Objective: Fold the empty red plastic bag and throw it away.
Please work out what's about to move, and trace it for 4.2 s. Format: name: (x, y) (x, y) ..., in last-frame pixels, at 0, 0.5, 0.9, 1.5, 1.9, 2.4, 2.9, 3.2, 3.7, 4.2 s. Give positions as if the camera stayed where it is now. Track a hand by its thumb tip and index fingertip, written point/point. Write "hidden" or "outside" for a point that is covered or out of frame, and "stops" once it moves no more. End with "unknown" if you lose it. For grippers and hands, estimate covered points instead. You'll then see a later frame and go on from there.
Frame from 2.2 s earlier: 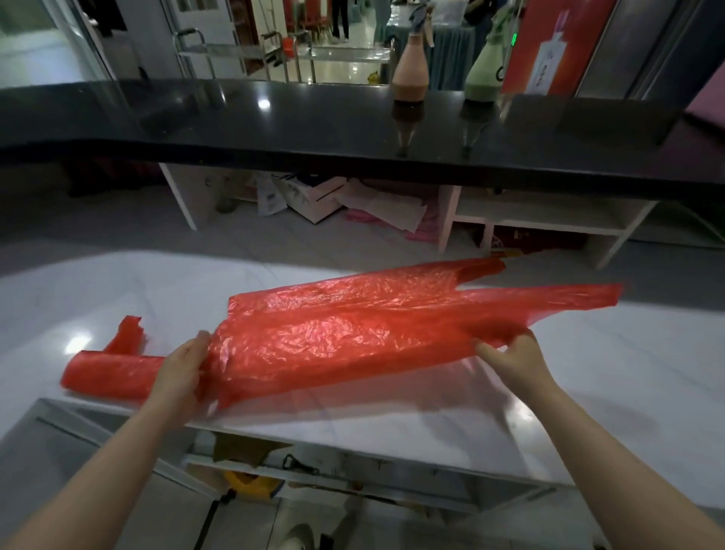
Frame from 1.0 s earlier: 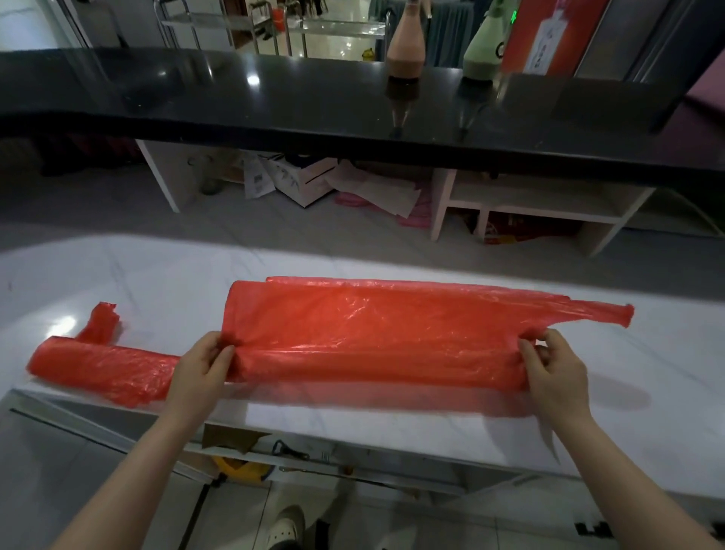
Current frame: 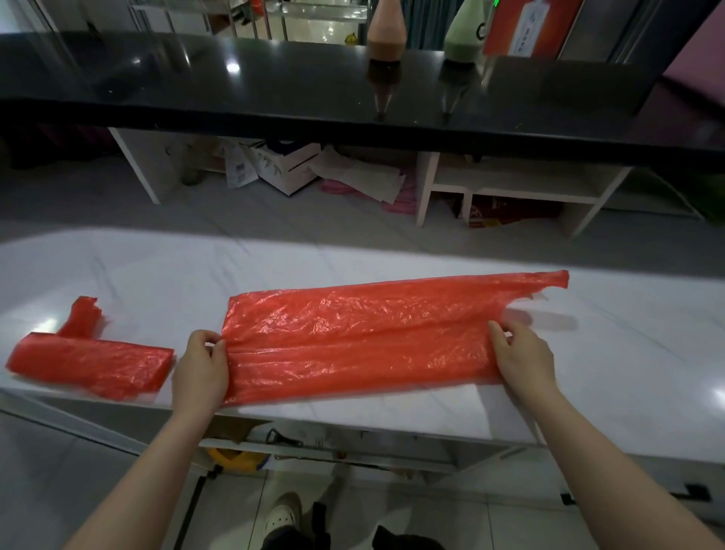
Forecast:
red plastic bag: (368, 338) (369, 341) (370, 340) (382, 319) (375, 318) (367, 316) (407, 317) (367, 319) (389, 319) (401, 323)
left hand: (220, 336)/(220, 338) (238, 338)/(224, 315) (307, 346)/(293, 301) (293, 306)/(290, 268) (312, 326)/(302, 285) (310, 325)/(302, 283) (310, 325)/(302, 285) (307, 326)/(293, 283) (314, 327)/(295, 286) (330, 333)/(311, 288)
right hand: (492, 323)/(494, 328) (490, 326)/(491, 341) (494, 344)/(495, 354) (500, 330)/(497, 333) (497, 332)/(496, 332) (484, 335)/(494, 324) (337, 304)/(346, 274) (427, 294)/(441, 271) (476, 290)/(499, 271) (488, 294)/(512, 266)

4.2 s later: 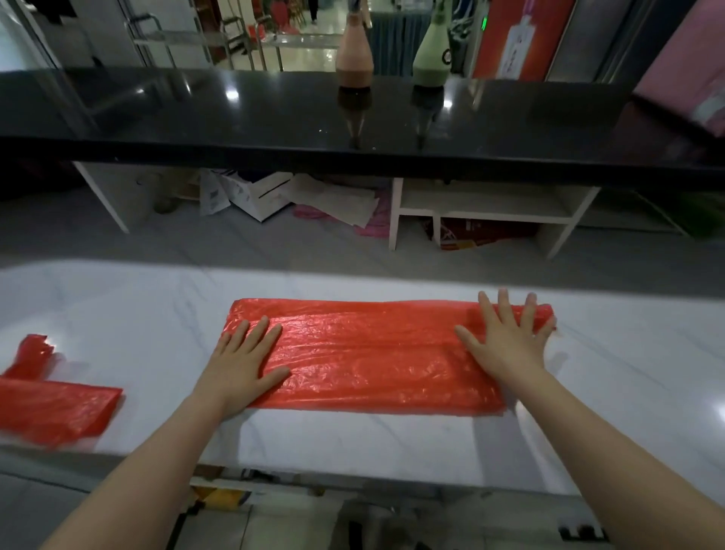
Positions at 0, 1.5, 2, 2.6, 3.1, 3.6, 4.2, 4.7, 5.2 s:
red plastic bag: (365, 355) (386, 418) (254, 386) (278, 362) (285, 358) (289, 351) (291, 355) (291, 353) (285, 361)
left hand: (287, 368)/(273, 319) (236, 492)/(248, 425) (115, 496)/(119, 471) (236, 503)/(233, 454) (238, 472)/(254, 421) (224, 428)/(231, 442) (225, 417)/(229, 426) (279, 455)/(277, 400) (258, 480)/(261, 418)
right hand: (456, 323)/(483, 291) (396, 486)/(400, 436) (292, 429)/(280, 400) (334, 483)/(317, 435) (352, 490)/(341, 434) (348, 415)/(361, 448) (352, 396)/(357, 403) (345, 404)/(366, 375) (333, 484)/(327, 411)

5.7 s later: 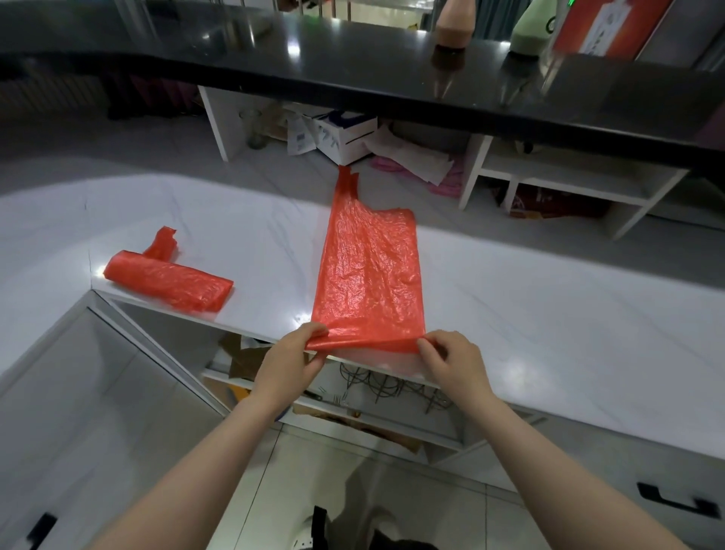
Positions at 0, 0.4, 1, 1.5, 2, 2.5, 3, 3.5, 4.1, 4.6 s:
red plastic bag: (369, 279) (371, 282) (370, 284) (370, 285) (374, 294) (374, 298) (372, 304) (373, 308) (377, 313) (380, 319)
left hand: (327, 352)/(328, 326) (323, 323)/(314, 311) (330, 367)/(344, 326) (326, 366)/(341, 327) (318, 337)/(315, 319) (323, 326)/(309, 302) (321, 356)/(333, 322) (324, 326)/(316, 312) (339, 355)/(335, 312) (330, 332)/(331, 322)
right hand: (418, 341)/(415, 347) (422, 317)/(422, 336) (416, 309)/(428, 322) (383, 376)/(383, 323) (414, 341)/(413, 350) (416, 347)/(415, 324) (397, 381)/(411, 338) (418, 340)/(428, 359) (400, 378)/(415, 332) (425, 347)/(428, 340)

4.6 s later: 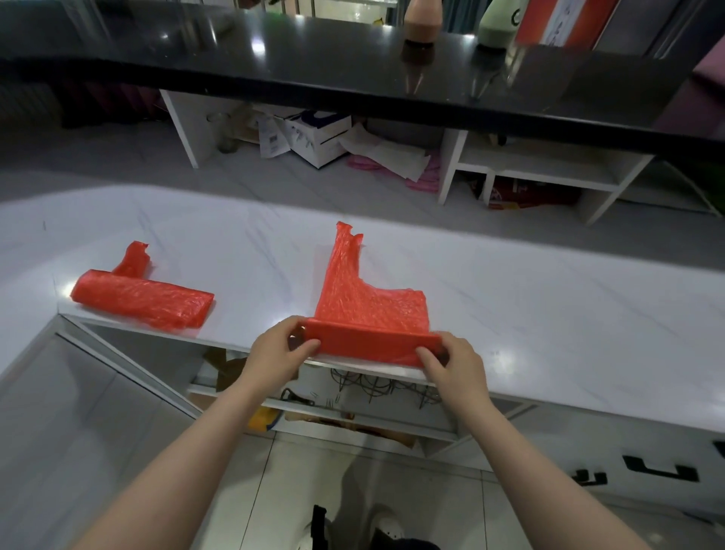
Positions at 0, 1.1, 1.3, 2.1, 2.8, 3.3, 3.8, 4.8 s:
red plastic bag: (369, 322) (370, 332) (369, 338) (372, 327) (373, 336) (378, 347) (381, 342) (385, 333)
left hand: (320, 339)/(319, 328) (328, 357)/(333, 326) (331, 377)/(332, 338) (325, 322)/(320, 331) (348, 358)/(343, 325) (334, 352)/(334, 336) (336, 331)/(337, 317) (339, 323)/(331, 293)
right hand: (417, 346)/(419, 339) (416, 357)/(416, 338) (408, 390)/(416, 340) (423, 328)/(433, 350) (399, 370)/(407, 324) (423, 346)/(428, 350) (421, 344)/(420, 340) (428, 336)/(432, 318)

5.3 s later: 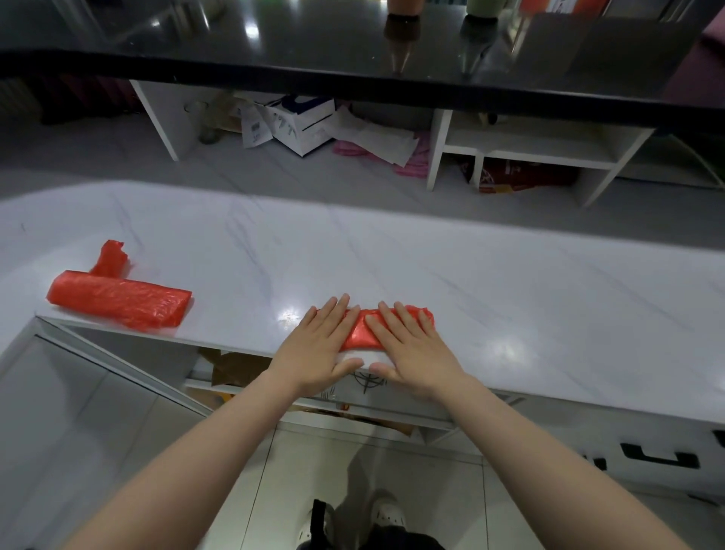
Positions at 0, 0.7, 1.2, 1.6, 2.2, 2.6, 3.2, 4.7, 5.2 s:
red plastic bag: (367, 329) (377, 320) (301, 292) (245, 268) (243, 269) (245, 267) (258, 299) outside outside
red plastic bag: (120, 298) (120, 298) (120, 298) (100, 294) (132, 299) (142, 281) (157, 293) outside outside
left hand: (363, 356)/(355, 303) (368, 332)/(366, 287) (261, 323)/(248, 279) (123, 344)/(117, 283) (117, 306)/(132, 292) (122, 289)/(128, 267) (146, 349)/(154, 294) outside outside
right hand: (369, 362)/(371, 311) (386, 338)/(377, 299) (318, 302)/(308, 276) (246, 289)/(243, 258) (233, 293)/(246, 259) (234, 292)/(246, 258) (238, 336)/(260, 289) outside outside

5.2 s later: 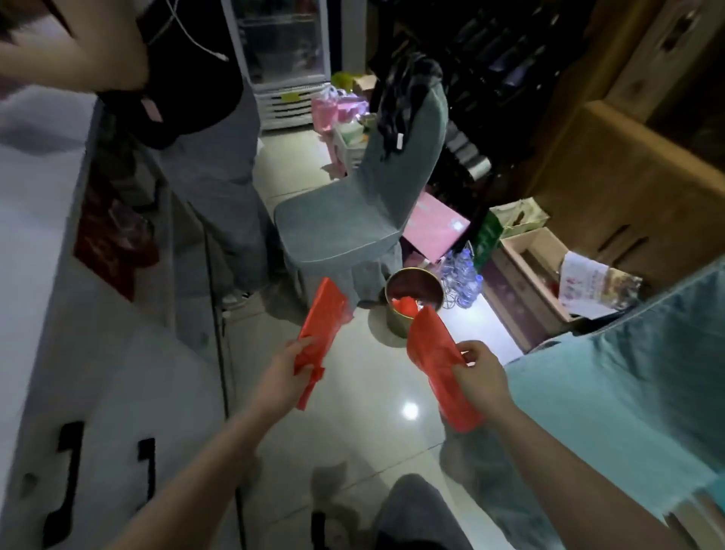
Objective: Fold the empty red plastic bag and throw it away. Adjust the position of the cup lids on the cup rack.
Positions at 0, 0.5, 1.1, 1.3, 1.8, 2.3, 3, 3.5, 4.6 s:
red plastic bag: (442, 365) (457, 281) (439, 251) (429, 257) (437, 233) hidden hidden hidden hidden
red plastic bag: (319, 338) (384, 257) (416, 245) (418, 251) (430, 224) hidden hidden hidden hidden
left hand: (300, 367)/(312, 341) (374, 270)/(380, 256) (414, 253)/(412, 257) (414, 263)/(413, 265) (434, 228)/(427, 241) (491, 242)/(511, 237) outside unknown
right hand: (452, 364)/(451, 349) (468, 293)/(461, 286) (443, 261)/(443, 256) (437, 265)/(438, 264) (446, 252)/(447, 253) (522, 263)/(532, 263) outside unknown

